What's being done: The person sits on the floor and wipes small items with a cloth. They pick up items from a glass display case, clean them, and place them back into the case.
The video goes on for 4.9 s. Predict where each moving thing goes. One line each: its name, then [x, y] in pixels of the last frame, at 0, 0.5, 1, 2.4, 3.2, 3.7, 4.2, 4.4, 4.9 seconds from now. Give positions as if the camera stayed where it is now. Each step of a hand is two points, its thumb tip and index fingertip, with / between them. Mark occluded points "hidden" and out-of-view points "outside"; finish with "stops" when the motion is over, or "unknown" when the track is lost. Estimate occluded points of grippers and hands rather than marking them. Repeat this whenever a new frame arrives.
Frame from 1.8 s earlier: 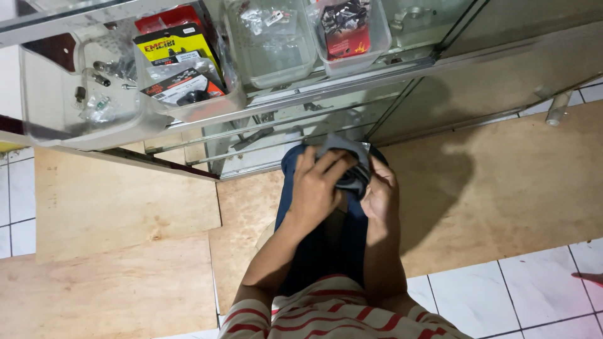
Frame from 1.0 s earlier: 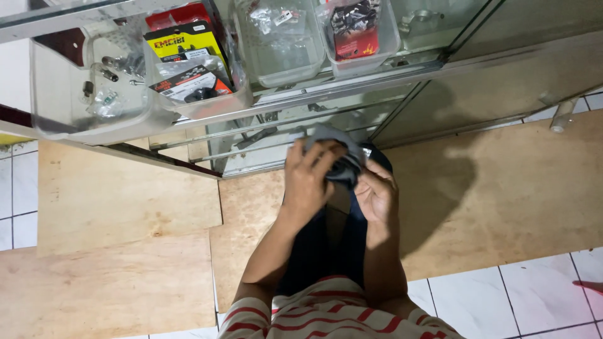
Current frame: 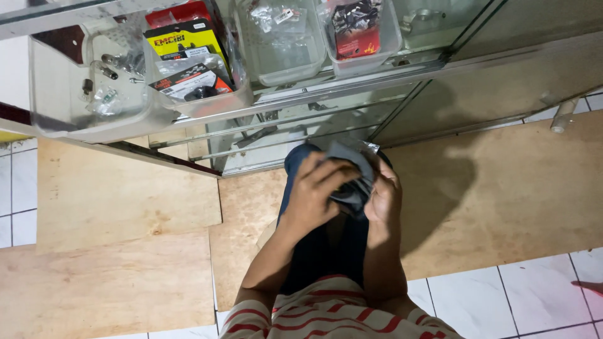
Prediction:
gray cloth bunched with a black and yellow tool: [351, 177] [325, 152] [357, 169] [346, 165] [344, 166] [340, 166] [334, 163] [336, 164] [323, 164]
small clear packet of metal parts: [371, 149] [362, 158] [372, 150] hidden [292, 11] stops
left hand: [334, 194]/[354, 171] [321, 172]/[330, 149] [345, 191]/[365, 169] [347, 170]/[347, 152] [347, 171]/[346, 150] [345, 168]/[340, 150] [341, 164]/[332, 148] stops
right hand: [369, 170]/[363, 149] [367, 169]/[362, 155] [371, 171]/[362, 155] [293, 13]/[289, 6] [282, 91]/[272, 59] [312, 119]/[310, 94] [301, 93]/[299, 72] [249, 100]/[242, 80] [223, 83]/[209, 64]

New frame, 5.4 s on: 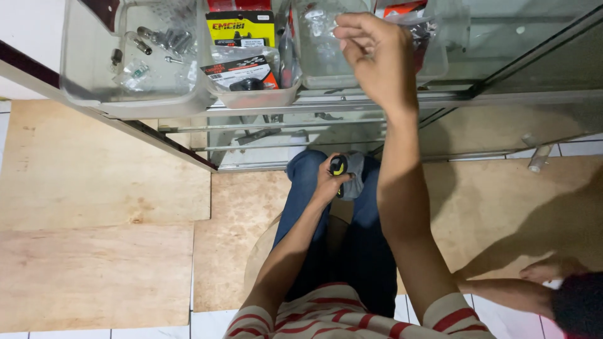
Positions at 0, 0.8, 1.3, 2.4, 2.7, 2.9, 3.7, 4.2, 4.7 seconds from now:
gray cloth bunched with a black and yellow tool: [348, 174] [349, 164] [346, 163] [338, 179] [339, 169] [337, 170] [338, 164] [363, 178] [383, 199]
small clear packet of silver metal parts: hidden hidden hidden [291, 141] [413, 145] [400, 151] [372, 159] [363, 160] [356, 161]
left hand: [354, 176]/[348, 161] [332, 172]/[338, 157] [295, 179]/[298, 160] [348, 175]/[344, 157] [346, 173]/[339, 157] [344, 173]/[338, 155] [334, 185]/[345, 162] [352, 194]/[375, 178] [375, 215]/[390, 209]
right hand: [342, 42]/[336, 19] [152, 39]/[144, 20] [170, 40]/[171, 41] [292, 140]/[284, 126] [421, 147]/[422, 134] [401, 154]/[406, 137] [374, 171]/[371, 161] [362, 180]/[359, 167] [378, 180]/[374, 171]

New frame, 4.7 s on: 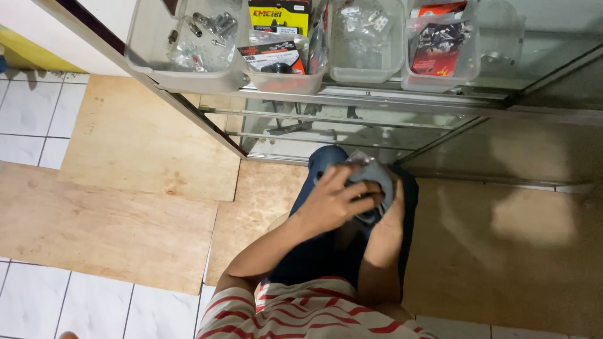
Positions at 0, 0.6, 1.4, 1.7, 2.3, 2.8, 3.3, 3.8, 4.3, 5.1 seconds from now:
gray cloth bunched with a black and yellow tool: [370, 188] [368, 188] [368, 178] [371, 176] [379, 164] [368, 157] [391, 173] [380, 160] [396, 186] [386, 171]
left hand: [361, 203]/[375, 198] [352, 206]/[376, 195] [355, 194]/[377, 178] [358, 194]/[381, 177] [371, 191]/[389, 170] [362, 176]/[380, 156] [380, 207]/[401, 175] [369, 176]/[390, 159] [380, 198]/[406, 187] [376, 185]/[395, 174]
right hand: [379, 179]/[376, 170] [376, 177]/[369, 167] [369, 186]/[369, 178] [373, 186]/[370, 178] [376, 182]/[371, 175] [376, 186]/[368, 184] [376, 191]/[373, 185] [378, 183]/[372, 173] [394, 180]/[384, 174] [386, 189]/[384, 176]

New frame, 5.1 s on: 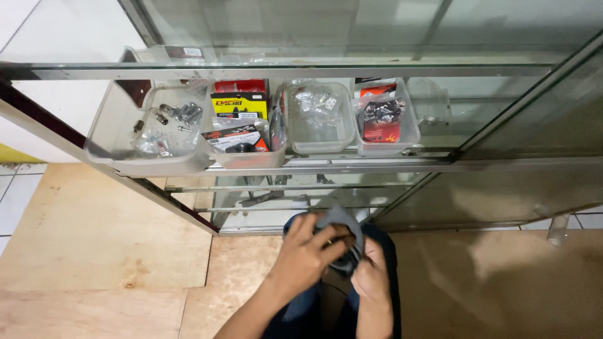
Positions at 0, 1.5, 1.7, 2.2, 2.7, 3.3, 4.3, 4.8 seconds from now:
gray cloth bunched with a black and yellow tool: [341, 237] [324, 216] [326, 226] [327, 224] [348, 248] [349, 259] [343, 249] [332, 243]
small clear packet of silver metal parts: hidden [343, 238] [355, 229] [348, 222] [342, 215] [339, 216] hidden hidden
left hand: [334, 252]/[349, 240] [319, 238]/[331, 219] [313, 254]/[333, 229] [322, 247]/[334, 225] [333, 271]/[359, 254] [333, 279]/[356, 265] [331, 271]/[354, 256] [316, 269]/[340, 247]

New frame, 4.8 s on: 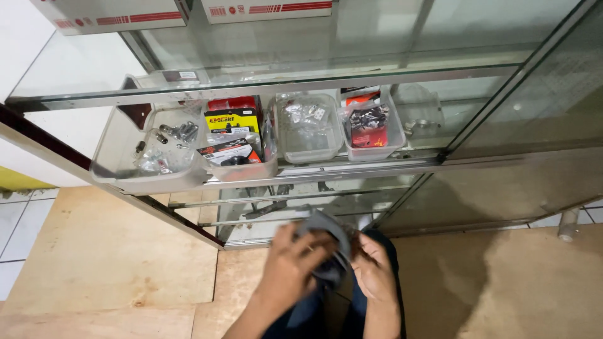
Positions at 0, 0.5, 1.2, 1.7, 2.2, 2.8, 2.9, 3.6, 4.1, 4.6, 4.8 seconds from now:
gray cloth bunched with a black and yellow tool: [326, 245] [325, 231] [333, 241] [343, 266] [302, 224] [322, 236] [306, 226] [305, 225] [333, 249] [336, 262] [338, 254]
small clear packet of silver metal parts: hidden hidden hidden [331, 229] [337, 247] [348, 244] [340, 247] [341, 246] [335, 234] [330, 222] [335, 225]
left hand: [312, 272]/[333, 248] [321, 249]/[334, 231] [324, 261]/[340, 241] [330, 283]/[350, 267] [299, 251]/[311, 221] [314, 262]/[326, 235] [305, 257]/[314, 226] [304, 256]/[316, 227] [324, 267]/[341, 251] [321, 284]/[343, 264] [327, 276]/[350, 257]
right hand: [347, 247]/[340, 233] [343, 259]/[336, 247] [349, 256]/[341, 240] [350, 253]/[344, 240] [343, 259]/[334, 248] [344, 260]/[337, 247] [343, 259]/[336, 247] [347, 258]/[339, 247] [347, 259]/[339, 245] [348, 253]/[342, 238] [349, 255]/[345, 245]

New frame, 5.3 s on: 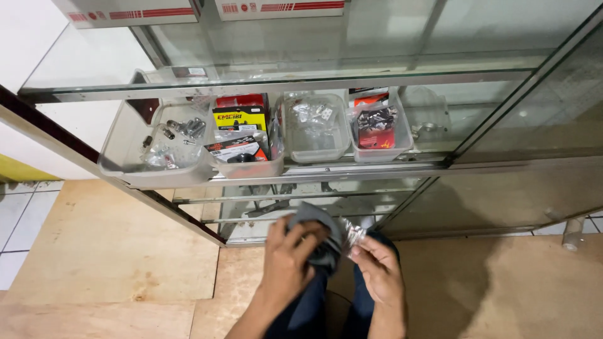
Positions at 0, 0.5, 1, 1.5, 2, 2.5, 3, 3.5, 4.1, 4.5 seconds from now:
gray cloth bunched with a black and yellow tool: [318, 234] [321, 230] [346, 259] [331, 252] [310, 225] [325, 234] [337, 248] [344, 261] [346, 263] [313, 225]
small clear packet of silver metal parts: [353, 234] [349, 244] [329, 229] [337, 238] [345, 247] [350, 248] [341, 236] [333, 223] [335, 224] [345, 247]
left hand: [312, 263]/[326, 234] [314, 256]/[326, 230] [330, 281]/[355, 262] [321, 276]/[339, 254] [308, 253]/[319, 226] [316, 261]/[331, 234] [328, 272]/[346, 248] [327, 281]/[350, 262] [330, 283]/[353, 263] [311, 252]/[322, 226]
right hand: [354, 253]/[350, 239] [349, 259]/[342, 248] [350, 260]/[346, 249] [352, 253]/[345, 243] [346, 258]/[340, 249] [346, 263]/[338, 252] [349, 263]/[341, 248] [349, 254]/[344, 238] [351, 255]/[347, 239] [347, 259]/[340, 249]

